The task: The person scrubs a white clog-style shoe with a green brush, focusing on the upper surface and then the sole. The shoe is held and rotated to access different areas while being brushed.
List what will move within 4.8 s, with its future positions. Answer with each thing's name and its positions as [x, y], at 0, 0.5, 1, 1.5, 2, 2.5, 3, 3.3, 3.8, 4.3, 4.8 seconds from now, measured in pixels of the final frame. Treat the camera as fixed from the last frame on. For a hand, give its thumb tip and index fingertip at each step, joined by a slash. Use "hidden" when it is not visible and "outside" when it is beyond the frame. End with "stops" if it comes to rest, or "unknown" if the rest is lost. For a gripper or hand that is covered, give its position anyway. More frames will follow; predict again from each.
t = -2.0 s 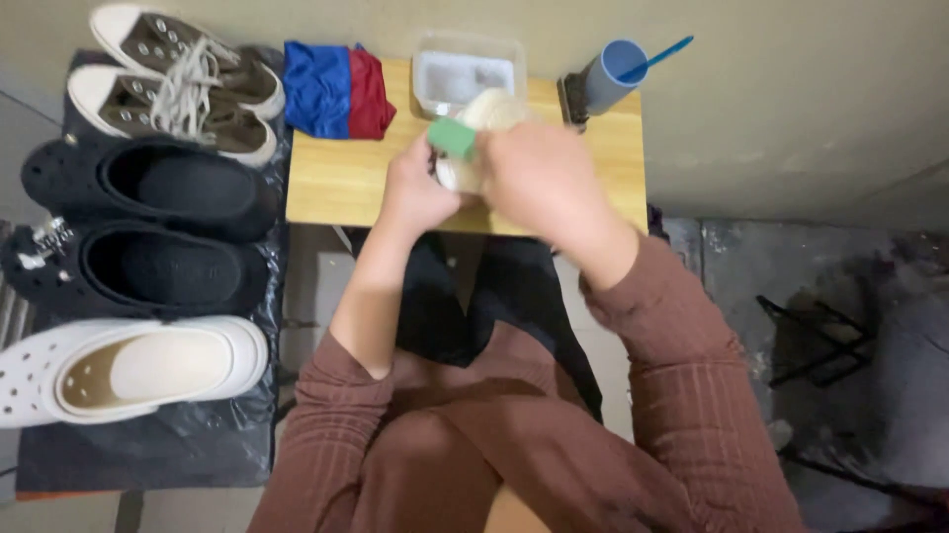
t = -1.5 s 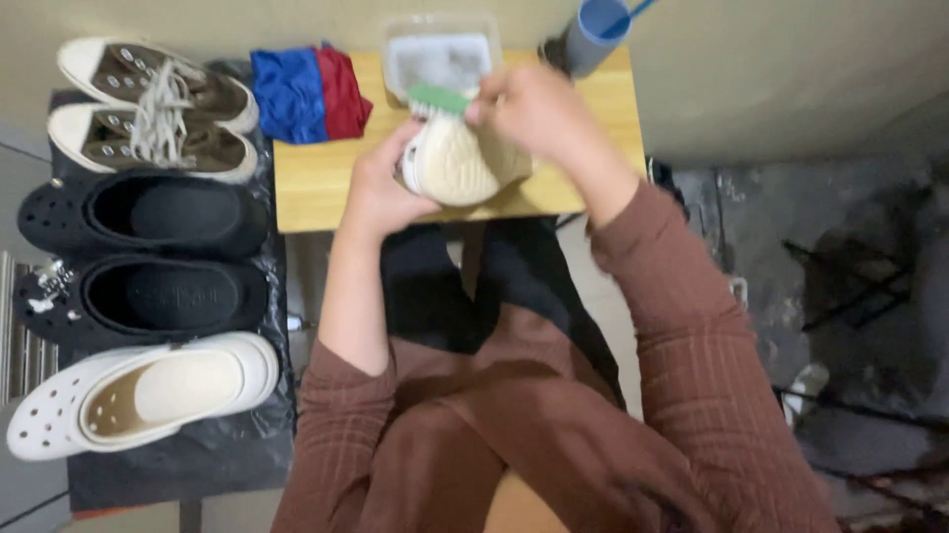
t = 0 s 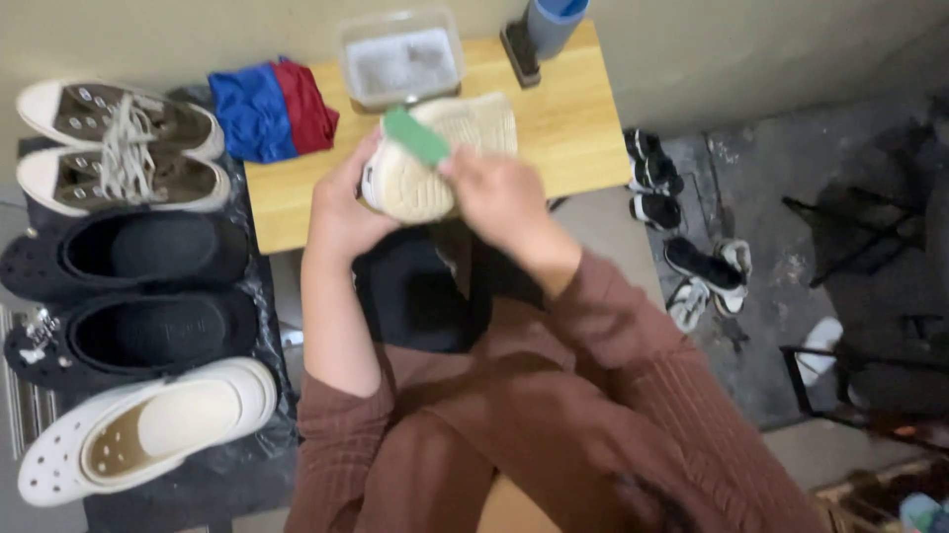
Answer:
white clog: [439, 155] [435, 163] [436, 167] [440, 161] [448, 160] [445, 168] [449, 167] [447, 169] [440, 165] [440, 134] [430, 132]
green scrub brush: [423, 141] [490, 106] [459, 138] [500, 126] [466, 127] [461, 143] [489, 121] [484, 130] [474, 105] [414, 159] [428, 198]
left hand: [419, 213]/[383, 141] [420, 211]/[383, 150] [415, 216]/[384, 165] [417, 214]/[380, 165] [426, 214]/[394, 162] [421, 212]/[404, 164] [414, 210]/[421, 162] [410, 208]/[416, 162] [418, 215]/[402, 147] [435, 205]/[384, 135] [425, 191]/[376, 136]
right hand: [445, 172]/[457, 169] [502, 128]/[508, 142] [467, 171]/[472, 185] [500, 154]/[500, 165] [474, 163]/[476, 174] [482, 166]/[486, 172] [504, 147]/[511, 154] [505, 161]/[498, 161] [483, 142]/[494, 152] [449, 205]/[448, 181] [471, 219]/[462, 207]

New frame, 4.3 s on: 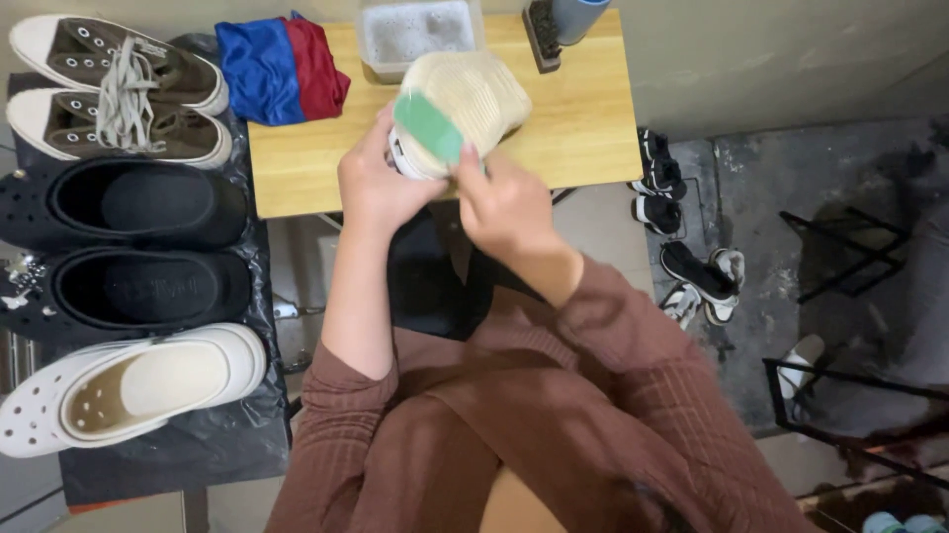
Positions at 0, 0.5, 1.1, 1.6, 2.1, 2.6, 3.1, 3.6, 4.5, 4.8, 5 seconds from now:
white clog: [460, 110] [451, 106] [439, 124] [432, 126] [440, 128] stops
green scrub brush: [433, 132] [443, 173] [462, 125] [493, 103] [468, 120] [466, 151] [522, 120] [474, 154] [504, 136] [529, 125] [520, 133]
left hand: [449, 182]/[402, 105] [441, 167]/[395, 106] [433, 160]/[382, 151] [423, 166]/[373, 159] [433, 180]/[378, 160] [436, 197]/[389, 145] [437, 198]/[386, 146] [430, 198]/[378, 157] stops
right hand: [464, 183]/[464, 158] [485, 199]/[476, 186] [467, 165]/[472, 179] [496, 133]/[495, 139] [472, 163]/[474, 176] [475, 186]/[477, 190] [520, 151]/[522, 165] [479, 191]/[485, 201] [511, 173]/[512, 181] [529, 158]/[530, 166] [524, 164]/[525, 171]

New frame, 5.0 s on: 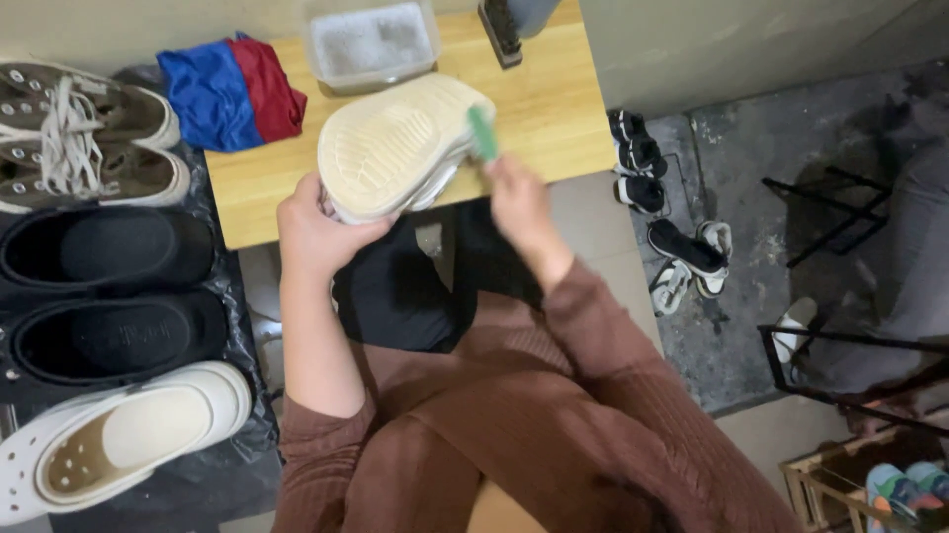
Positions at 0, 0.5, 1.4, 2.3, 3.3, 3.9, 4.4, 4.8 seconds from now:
white clog: [402, 147] [402, 136] [412, 150] [394, 156] [380, 152] [405, 150] stops
green scrub brush: [483, 136] [442, 165] [455, 122] [423, 30] [402, 22] [371, 165] [456, 102] [418, 97]
left hand: [395, 216]/[340, 177] [395, 207]/[341, 174] [399, 222]/[347, 159] [371, 233]/[323, 165] [377, 205]/[302, 145] [402, 210]/[319, 144] [410, 209]/[324, 141] [409, 209]/[323, 136]
right hand: [491, 168]/[493, 174] [447, 208]/[454, 218] [466, 161]/[463, 161] [440, 42]/[447, 49] [423, 38]/[438, 54] [401, 206]/[392, 190] [462, 135]/[461, 132] [435, 135]/[430, 130]

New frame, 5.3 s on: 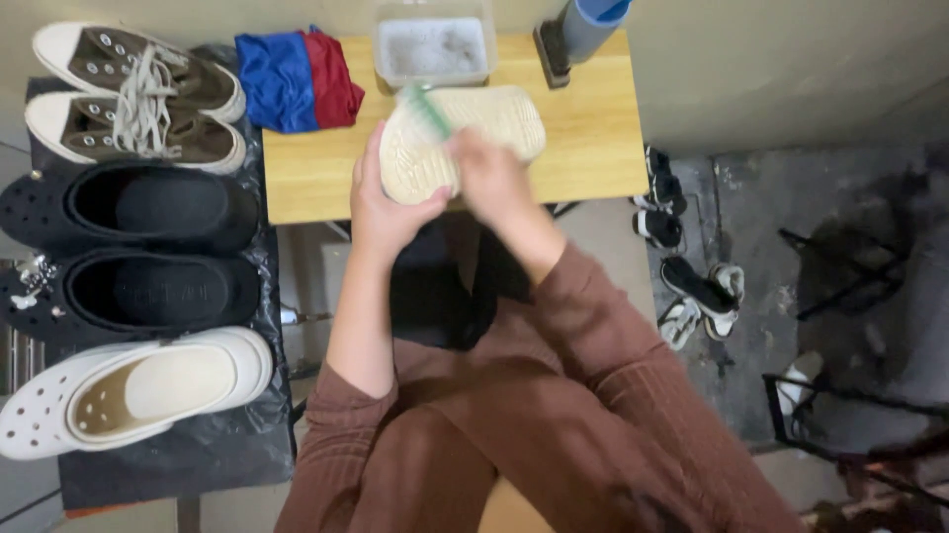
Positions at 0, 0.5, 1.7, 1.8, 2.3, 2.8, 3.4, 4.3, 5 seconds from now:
green scrub brush: [432, 116] [474, 93] [477, 96] [479, 86] [442, 109] [431, 114] [433, 130] [483, 99] [464, 100]
left hand: [448, 195]/[378, 121] [460, 197]/[393, 119] [455, 207]/[398, 123] [455, 204]/[398, 120] [449, 208]/[386, 121] [443, 199]/[374, 107] [451, 201]/[381, 109] stops
right hand: [456, 146]/[452, 147] [480, 129]/[479, 132] [490, 130]/[494, 143] [492, 126]/[486, 133] [467, 142]/[466, 142] [452, 160]/[450, 145] [457, 169]/[464, 171] [493, 134]/[498, 145] [476, 136]/[486, 149]

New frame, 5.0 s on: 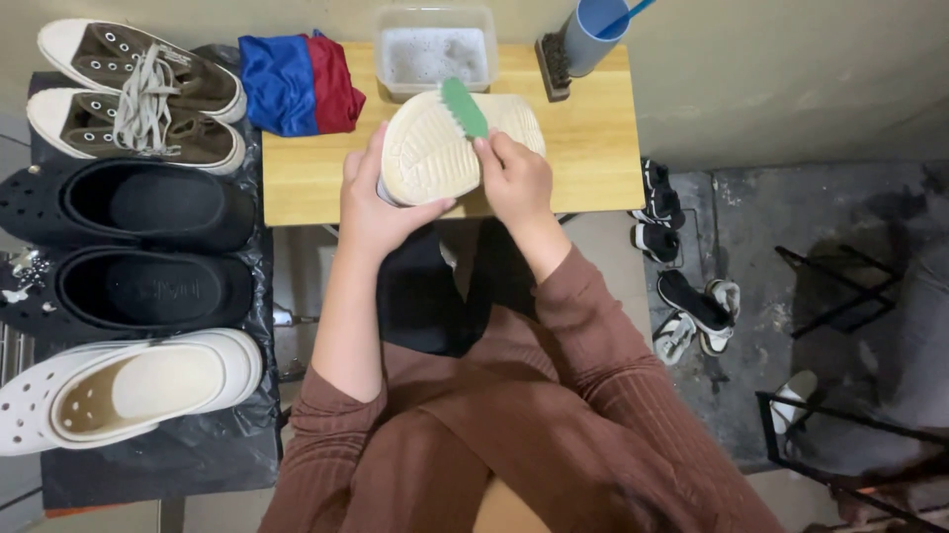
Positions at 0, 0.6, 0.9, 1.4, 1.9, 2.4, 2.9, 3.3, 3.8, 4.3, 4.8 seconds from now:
green scrub brush: [466, 111] [470, 111] [421, 145] [466, 97] [425, 114] [444, 106] [416, 142] [465, 105] [420, 171] [507, 118] [446, 162]
left hand: [447, 210]/[383, 125] [443, 205]/[379, 122] [438, 207]/[379, 127] [445, 205]/[379, 121] [444, 209]/[390, 125] [439, 207]/[377, 122] [432, 203]/[368, 128] [433, 204]/[364, 124] [427, 198]/[362, 127] [435, 198]/[362, 120] [438, 200]/[368, 120]
right hand: [476, 147]/[486, 160] [484, 148]/[491, 159] [454, 174]/[455, 185] [474, 141]/[480, 148] [456, 157]/[463, 164] [458, 152]/[464, 158] [449, 172]/[453, 184] [475, 139]/[482, 151] [444, 207]/[452, 219] [511, 147]/[517, 162] [462, 198]/[471, 215]

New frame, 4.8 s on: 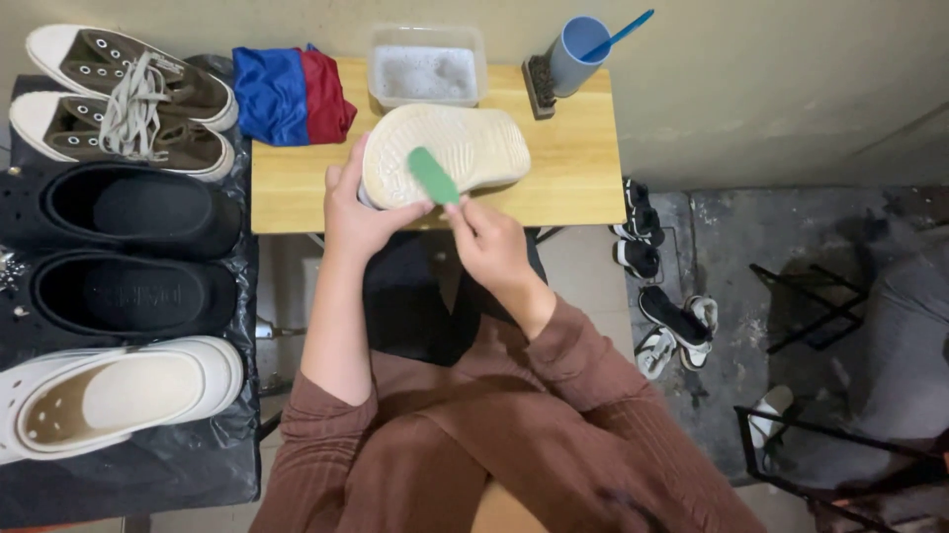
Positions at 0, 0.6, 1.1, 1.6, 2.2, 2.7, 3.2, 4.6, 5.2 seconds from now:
green scrub brush: [436, 179] [418, 156] [474, 116] [391, 183] [406, 178] [428, 143] [428, 198] [448, 159] [465, 134]
left hand: [428, 215]/[362, 137] [431, 218]/[370, 136] [436, 223]/[373, 140] [424, 217]/[374, 147] [427, 218]/[372, 145] [436, 222]/[377, 147] [416, 221]/[360, 151] [429, 225]/[368, 151] [439, 225]/[379, 151]
right hand: [451, 214]/[459, 231] [431, 172]/[462, 186] [478, 139]/[497, 166] [409, 209]/[434, 219] [422, 208]/[450, 219] [440, 172]/[469, 187] [439, 226]/[457, 238] [453, 187]/[468, 211] [466, 167]/[476, 191]

